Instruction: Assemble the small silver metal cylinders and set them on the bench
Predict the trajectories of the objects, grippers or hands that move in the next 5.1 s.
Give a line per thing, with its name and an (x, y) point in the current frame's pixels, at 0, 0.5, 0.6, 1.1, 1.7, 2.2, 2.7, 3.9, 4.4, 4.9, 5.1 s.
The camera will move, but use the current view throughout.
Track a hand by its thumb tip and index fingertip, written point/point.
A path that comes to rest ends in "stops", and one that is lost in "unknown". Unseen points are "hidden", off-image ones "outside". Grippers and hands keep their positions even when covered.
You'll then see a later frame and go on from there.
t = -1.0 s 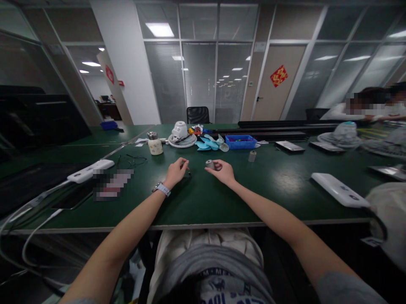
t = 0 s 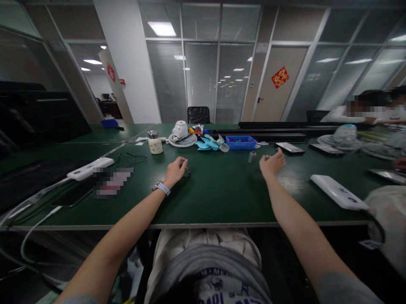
small silver metal cylinder: (252, 157) (252, 157) (252, 157) (252, 157) (252, 157) (252, 157) (252, 157) (204, 171) (203, 170) (206, 170) (208, 168)
tiny black insert: (188, 173) (188, 173) (188, 173) (256, 149) (266, 154) (265, 155) hidden hidden hidden hidden hidden
tiny black insert: hidden hidden hidden hidden hidden hidden hidden hidden (190, 162) (194, 174) (193, 174)
left hand: (187, 161)/(187, 162) (181, 160)/(180, 158) (182, 161)/(181, 158) (182, 161)/(181, 158) (182, 162)/(181, 159) (182, 163)/(182, 160) (182, 164)/(182, 160) (201, 168)/(198, 161) (191, 162)/(186, 158) (195, 174)/(193, 168) (192, 166)/(192, 163)
right hand: (263, 156)/(278, 148) (185, 182)/(185, 174) (185, 182)/(184, 173) (258, 150)/(258, 149) (268, 156)/(269, 153) (266, 157)/(267, 154) (252, 153)/(256, 145) (197, 177)/(201, 170) (200, 176)/(202, 168) (202, 176)/(205, 170) (206, 167)/(207, 168)

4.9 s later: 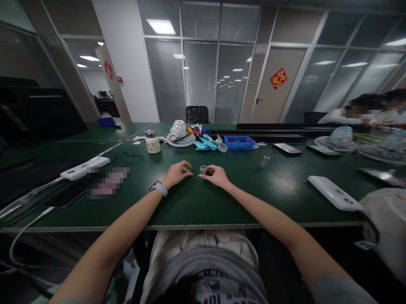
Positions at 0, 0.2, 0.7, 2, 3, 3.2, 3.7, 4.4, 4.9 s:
small silver metal cylinder: (204, 171) (207, 168) (211, 167) (211, 170) (208, 173) (209, 173) (209, 165) (211, 169) (214, 169)
left hand: (193, 174)/(191, 168) (190, 167)/(190, 163) (183, 164)/(188, 162) (179, 166)/(184, 169) stops
right hand: (200, 177)/(203, 170) (204, 167)/(205, 168) (212, 162)/(209, 166) (205, 171)/(210, 167) (205, 177)/(206, 170) (205, 177)/(208, 170) (204, 172)/(206, 163) (212, 163)/(210, 164) (213, 164)/(212, 165)

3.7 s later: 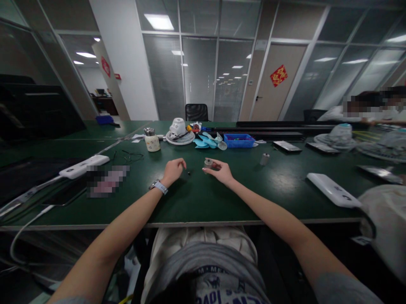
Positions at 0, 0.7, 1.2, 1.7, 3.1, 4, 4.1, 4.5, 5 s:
small silver metal cylinder: (209, 163) (211, 167) (214, 167) (212, 166) (209, 169) (228, 158) (241, 155) (249, 154) (248, 155)
right hand: (204, 170)/(205, 160) (212, 161)/(210, 161) (213, 161)/(211, 163) (211, 162)/(209, 163) (205, 175)/(208, 160) (225, 157)/(228, 153) (236, 155)/(239, 151) (247, 156)/(253, 150) (186, 174)/(188, 172)

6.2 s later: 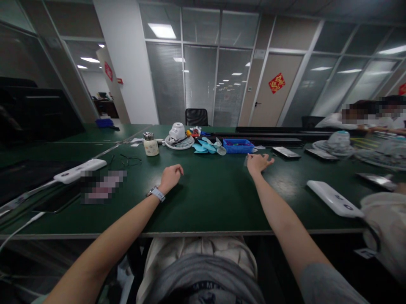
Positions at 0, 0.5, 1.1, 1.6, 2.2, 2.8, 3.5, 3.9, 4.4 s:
small silver metal cylinder: hidden (264, 164) (200, 171) (198, 175) (203, 173) (207, 170) stops
left hand: (178, 171)/(183, 175) (178, 171)/(183, 175) (191, 168)/(192, 164) (196, 170)/(192, 163) (191, 178)/(190, 169) (184, 165)/(185, 172) (180, 167)/(183, 173) stops
right hand: (252, 154)/(251, 157) (260, 166)/(269, 162) (196, 178)/(197, 169) (192, 182)/(194, 171) (198, 178)/(203, 171) (210, 164)/(206, 168) (209, 166)/(206, 167) stops

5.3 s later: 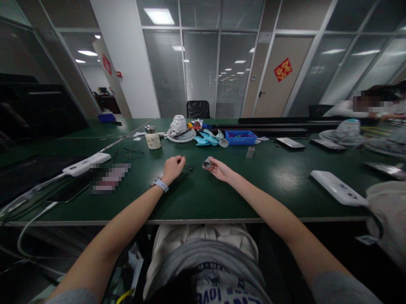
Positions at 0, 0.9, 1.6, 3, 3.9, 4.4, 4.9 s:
small silver metal cylinder: (207, 163) (208, 162) (243, 142) (266, 155) stops
tiny black insert: (191, 169) (191, 169) (191, 169) (191, 170) (267, 149) hidden hidden
right hand: (210, 159)/(207, 159) (204, 167)/(209, 160) (239, 144)/(246, 137) (189, 170)/(191, 168) (269, 150)/(269, 149) (269, 150)/(269, 150) (268, 147)/(272, 143)

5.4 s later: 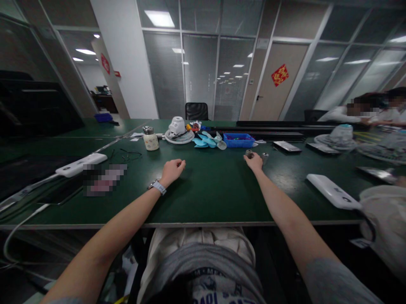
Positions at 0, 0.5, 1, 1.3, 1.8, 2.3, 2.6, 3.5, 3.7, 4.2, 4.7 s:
small silver metal cylinder: (249, 156) (203, 166) (200, 169) (202, 170) (202, 168) (202, 167) (205, 165) stops
left hand: (185, 161)/(183, 170) (196, 166)/(195, 164) (199, 169)/(201, 167) (197, 167)/(200, 165) (190, 167)/(185, 164) (192, 168)/(190, 165) (184, 160)/(185, 167) (182, 162)/(185, 167) (183, 162)/(184, 169) stops
right hand: (245, 156)/(250, 153) (201, 173)/(203, 167) (198, 175)/(203, 172) (198, 175)/(204, 172) (198, 174)/(205, 171) (198, 174)/(205, 170) (204, 164)/(205, 166) (206, 163)/(204, 163) (206, 163)/(205, 163) (208, 163)/(206, 163) (210, 162)/(206, 163)

